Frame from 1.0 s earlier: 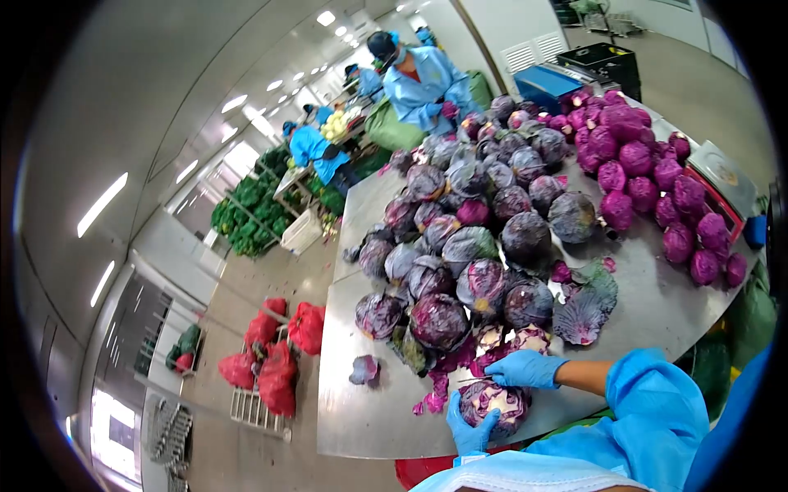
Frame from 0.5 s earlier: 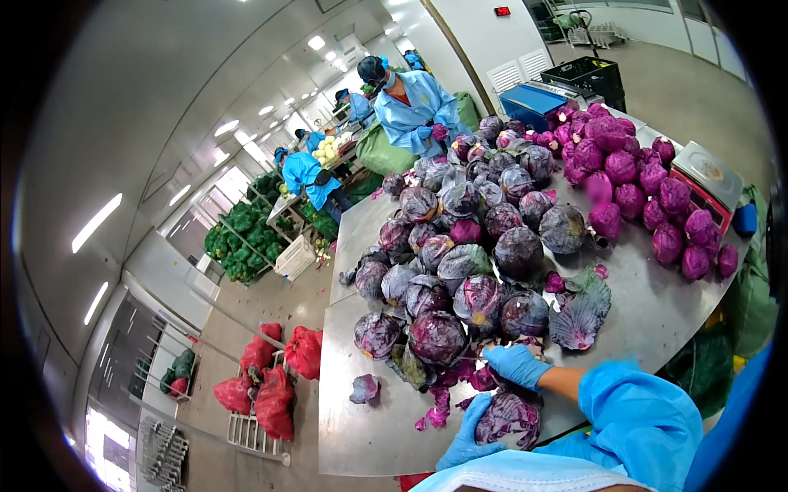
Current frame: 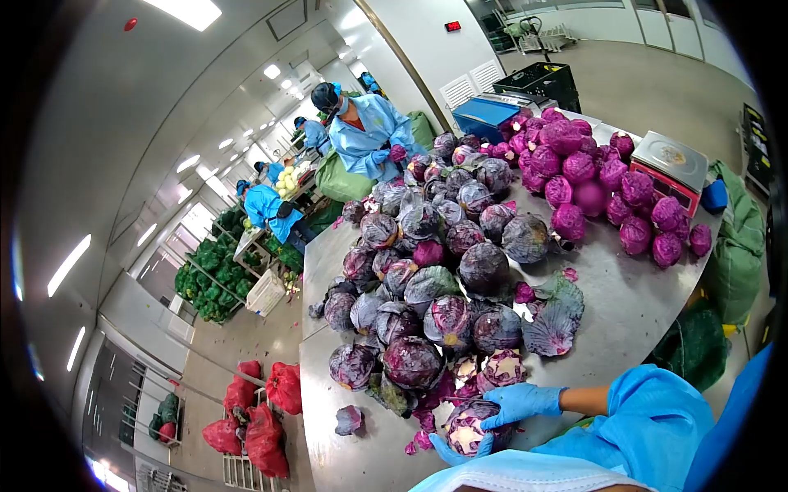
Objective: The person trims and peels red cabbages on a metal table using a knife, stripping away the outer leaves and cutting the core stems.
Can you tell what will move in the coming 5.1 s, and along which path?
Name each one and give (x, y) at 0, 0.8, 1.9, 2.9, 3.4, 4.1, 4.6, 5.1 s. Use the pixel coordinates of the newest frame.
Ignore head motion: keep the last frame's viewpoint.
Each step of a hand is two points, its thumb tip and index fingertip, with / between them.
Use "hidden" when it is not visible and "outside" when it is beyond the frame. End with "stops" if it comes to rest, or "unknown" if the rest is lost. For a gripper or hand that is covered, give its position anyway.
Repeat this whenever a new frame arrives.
red cabbage with cut stem: (474, 428) (478, 412) (453, 444) (486, 420) (486, 439) (495, 429) (485, 450) (476, 422)
small knife: hidden hidden hidden (452, 392) (458, 387) (484, 413) (495, 363) (471, 395)
magenta cabbage leaf: hidden hidden hidden hidden hidden hidden (505, 394) (544, 365)
left hand: (492, 429)/(432, 437) (492, 418)/(436, 409) (462, 461)/(424, 460) (514, 429)/(450, 420) (502, 450)/(444, 441) (509, 433)/(458, 431) (478, 465)/(451, 456) (489, 451)/(445, 446)
right hand: (481, 426)/(490, 404) (511, 391)/(512, 385) (477, 391)/(468, 380) (473, 392)/(467, 387) (476, 399)/(470, 373) (508, 417)/(498, 396) (507, 380)/(511, 373) (481, 403)/(483, 387)

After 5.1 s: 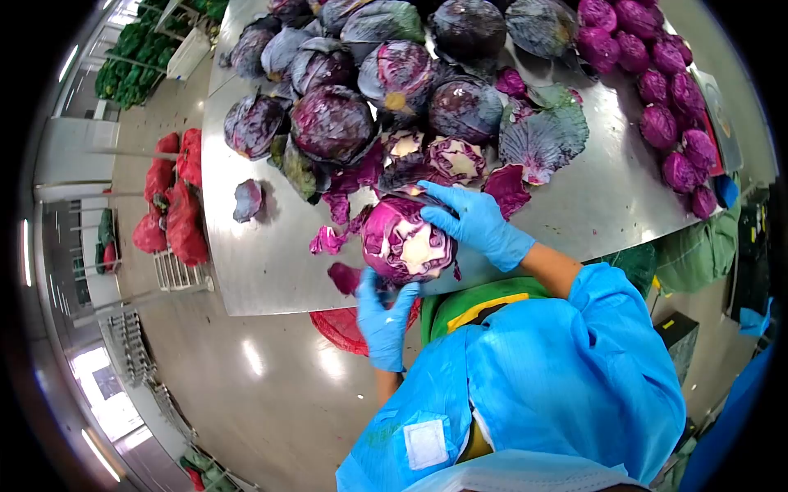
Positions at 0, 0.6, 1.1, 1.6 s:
red cabbage with cut stem: (408, 239) (411, 229) (426, 254) (404, 232)
small knife: (409, 197) (407, 192) (416, 171) (399, 185)
magenta cabbage leaf: hidden hidden (407, 200) (362, 181)
left hand: (416, 286)/(360, 260) (436, 268)/(368, 202) (454, 294)/(398, 256) (434, 265)/(349, 237)
right hand: (422, 216)/(427, 189) (435, 203)/(434, 180) (423, 193)/(435, 208) (423, 207)/(420, 183)

